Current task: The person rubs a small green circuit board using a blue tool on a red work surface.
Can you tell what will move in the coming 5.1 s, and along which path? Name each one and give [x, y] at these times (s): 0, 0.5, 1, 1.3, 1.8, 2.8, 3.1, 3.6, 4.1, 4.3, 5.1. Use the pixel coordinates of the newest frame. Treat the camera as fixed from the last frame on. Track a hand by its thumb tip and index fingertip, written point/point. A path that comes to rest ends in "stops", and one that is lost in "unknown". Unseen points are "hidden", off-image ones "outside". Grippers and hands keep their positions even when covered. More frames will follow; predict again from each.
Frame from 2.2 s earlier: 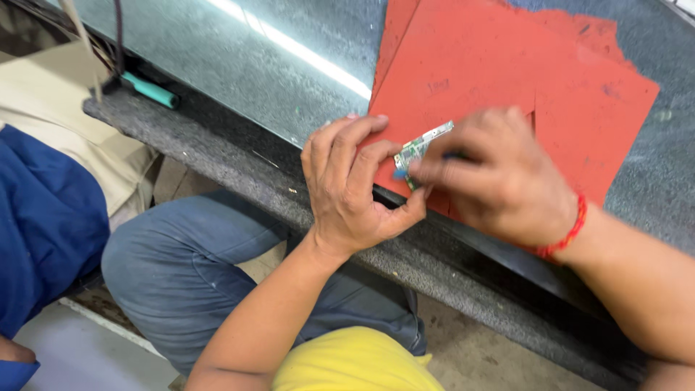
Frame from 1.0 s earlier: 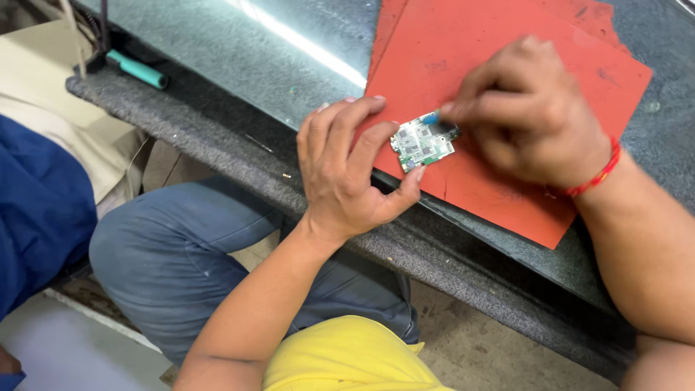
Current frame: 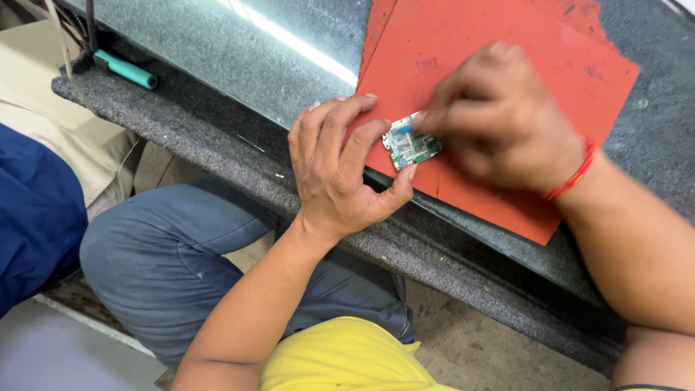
blue and green toothbrush: [447, 117] [455, 102] [461, 132] [466, 115] [475, 117] [440, 131] [434, 120] [452, 143] [439, 136] [458, 106] [437, 125]
right hand: [450, 141]/[419, 139] [465, 126]/[440, 124] [479, 142]/[448, 144] [473, 123]/[450, 129] [476, 127]/[454, 134] [454, 142]/[425, 135] [443, 137]/[411, 133] [465, 149]/[444, 146] [442, 157]/[420, 143] [444, 143]/[411, 130] [448, 159]/[417, 152]

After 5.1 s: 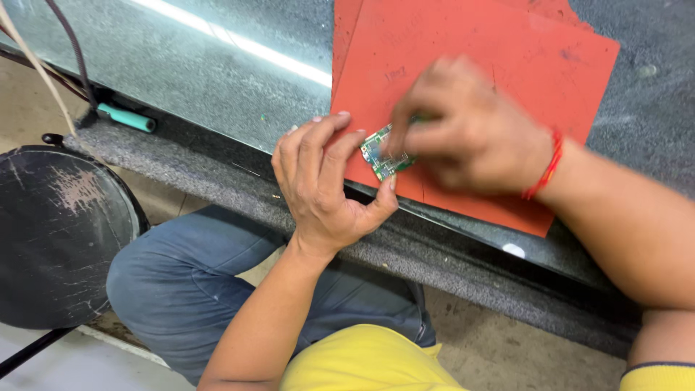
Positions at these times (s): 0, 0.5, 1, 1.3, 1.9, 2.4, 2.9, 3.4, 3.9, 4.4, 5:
blue and green toothbrush: [413, 124] [456, 89] [442, 101] [435, 100] [416, 119] [425, 90] [445, 95] [432, 120] [423, 134] [426, 121] [399, 141]
small green circuit board: [390, 150] [394, 143] [393, 148] [390, 141] [375, 131] [385, 145] [385, 149] [385, 146] [382, 145] [378, 142] [377, 139]
left hand: [391, 174]/[358, 133] [390, 174]/[361, 135] [393, 173]/[361, 136] [388, 168]/[355, 134] [381, 163]/[343, 131] [385, 174]/[351, 133] [384, 176]/[355, 136] [383, 178]/[354, 136] [378, 178]/[350, 134] [374, 172]/[345, 130] [379, 171]/[348, 128]
right hand: [430, 154]/[396, 152] [459, 131]/[430, 131] [442, 137]/[408, 122] [439, 112]/[430, 95] [433, 121]/[388, 112] [429, 112]/[399, 108] [447, 115]/[418, 124] [446, 131]/[411, 142] [443, 137]/[408, 145] [433, 138]/[411, 144] [410, 153]/[383, 151]

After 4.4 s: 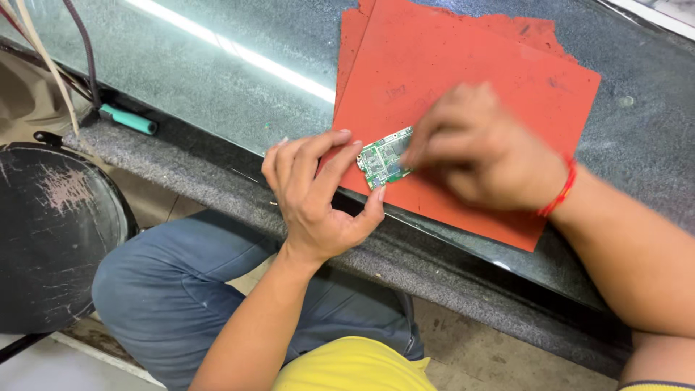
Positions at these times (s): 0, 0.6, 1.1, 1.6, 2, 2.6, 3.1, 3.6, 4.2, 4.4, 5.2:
blue and green toothbrush: [434, 141] [408, 158] [415, 156] [400, 151] [457, 113] [440, 144] [422, 150] [435, 124] [431, 145] [447, 120] [432, 131]
right hand: [440, 158]/[419, 162] [417, 171]/[392, 166] [433, 165]/[402, 165] [422, 164]/[387, 161] [459, 155]/[432, 155] [446, 150]/[426, 153] [439, 170]/[405, 167] [438, 148]/[413, 147] [453, 152]/[420, 155] [453, 141]/[424, 149] [433, 151]/[402, 155]

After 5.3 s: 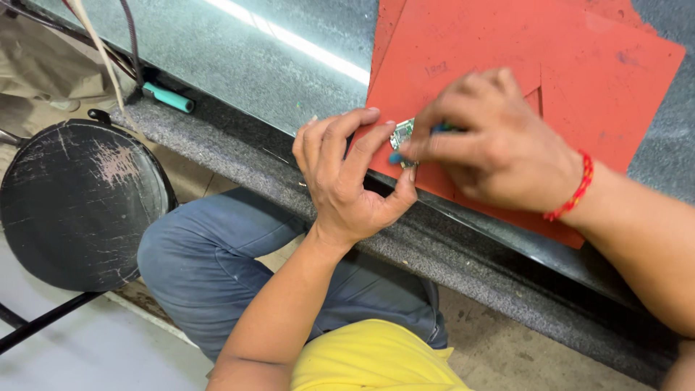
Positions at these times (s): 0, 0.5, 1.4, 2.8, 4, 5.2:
blue and green toothbrush: [437, 131] [453, 131] [459, 110] [454, 104] [461, 105] [479, 87]
left hand: [411, 169]/[386, 126] [406, 167]/[379, 125] [406, 161]/[384, 118] outside outside [145, 209]/[178, 134]
right hand: [454, 141]/[416, 143] [479, 147]/[441, 150] [470, 123]/[442, 125] [450, 118]/[431, 119] [456, 123]/[434, 123] [464, 101]/[443, 108]

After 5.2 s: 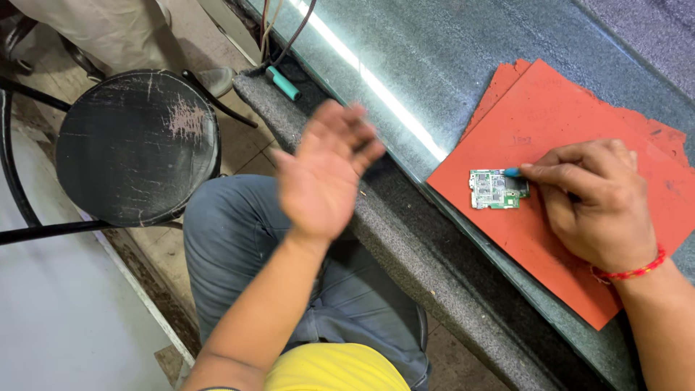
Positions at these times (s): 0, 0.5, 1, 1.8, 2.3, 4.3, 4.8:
blue and green toothbrush: [558, 174] [541, 180] [548, 179] [558, 160] [561, 160] [565, 164] [566, 168]
left hand: [269, 145]/[322, 103] [59, 196]/[103, 140] [64, 188]/[90, 121] [39, 169]/[73, 102] [57, 156]/[70, 103] unknown
right hand: [540, 180]/[524, 178] [526, 193]/[509, 188] [544, 192]/[522, 188] [552, 160]/[541, 164] [552, 163]/[544, 168] [561, 170]/[551, 170] [553, 177]/[545, 178]

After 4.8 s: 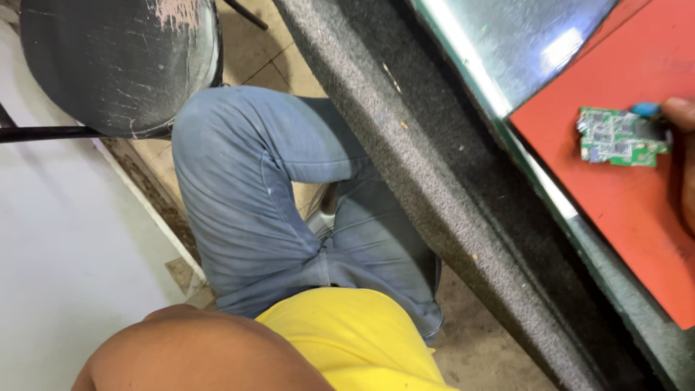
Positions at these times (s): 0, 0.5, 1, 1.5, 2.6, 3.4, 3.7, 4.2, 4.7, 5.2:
blue and green toothbrush: [668, 114] [658, 112] [657, 123] [655, 124] [649, 130] [608, 146] [622, 140] [653, 137] [610, 153] [602, 166]
small green circuit board: [621, 137] [621, 137] [621, 137] [621, 137] [586, 145] [566, 137] [573, 125] [584, 150] [656, 140] [656, 140]
right hand: [643, 126]/[631, 126] [644, 123]/[632, 121] [636, 125]/[624, 128] [635, 134]/[623, 119] [624, 149]/[607, 134] [583, 164]/[566, 153] [589, 166]/[570, 155] [613, 160]/[590, 148] [595, 176]/[577, 158] [578, 190]/[563, 172]

